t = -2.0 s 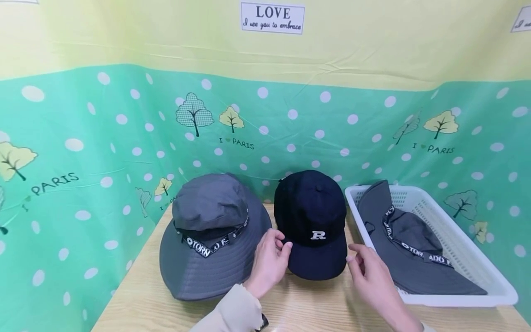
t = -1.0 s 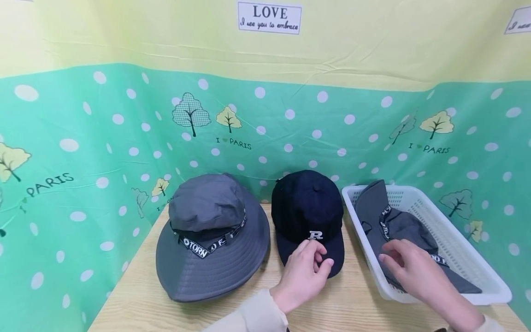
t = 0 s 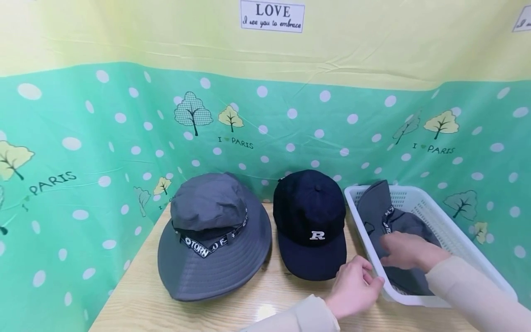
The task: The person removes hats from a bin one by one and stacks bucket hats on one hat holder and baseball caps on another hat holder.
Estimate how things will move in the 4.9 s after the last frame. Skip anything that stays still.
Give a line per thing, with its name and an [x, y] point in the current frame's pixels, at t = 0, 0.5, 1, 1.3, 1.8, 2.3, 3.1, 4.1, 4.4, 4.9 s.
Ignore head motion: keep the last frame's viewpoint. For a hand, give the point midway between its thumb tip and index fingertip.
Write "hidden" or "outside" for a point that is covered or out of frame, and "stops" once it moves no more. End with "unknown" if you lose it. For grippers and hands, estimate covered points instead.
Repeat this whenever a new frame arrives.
gray bucket hat with lettered band: [409, 240] [409, 240] [408, 240] [408, 239] [408, 234] [411, 230] [410, 222] [400, 226] [396, 237] [393, 238]
left hand: [378, 277] [380, 278] [382, 279] [383, 280] [384, 281] [384, 280] [386, 280] [386, 246] [383, 223] [382, 231]
right hand: [382, 262] [386, 267] [384, 273] [383, 267] [379, 253] [373, 255] [385, 239] [418, 223] [407, 235] [401, 242]

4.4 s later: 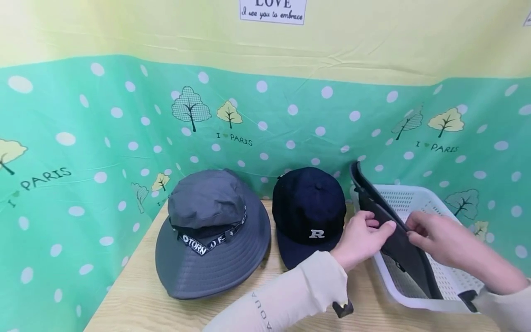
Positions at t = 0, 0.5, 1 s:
left hand: [384, 223] [383, 231] [375, 242]
right hand: [408, 236] [402, 242] [418, 230]

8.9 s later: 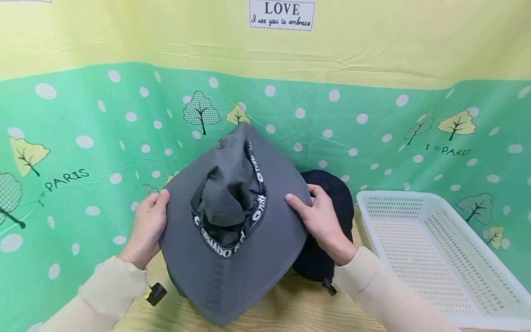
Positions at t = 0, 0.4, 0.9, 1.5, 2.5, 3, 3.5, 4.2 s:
gray bucket hat with lettered band: [232, 210] [214, 209] [212, 210] [216, 221] [218, 226] [215, 224] [220, 227] hidden
left hand: [162, 199] [153, 203] [154, 212] [163, 226] [164, 227] [160, 223] [167, 219] unknown
right hand: [291, 192] [272, 197] [263, 212] [263, 224] [264, 232] stops

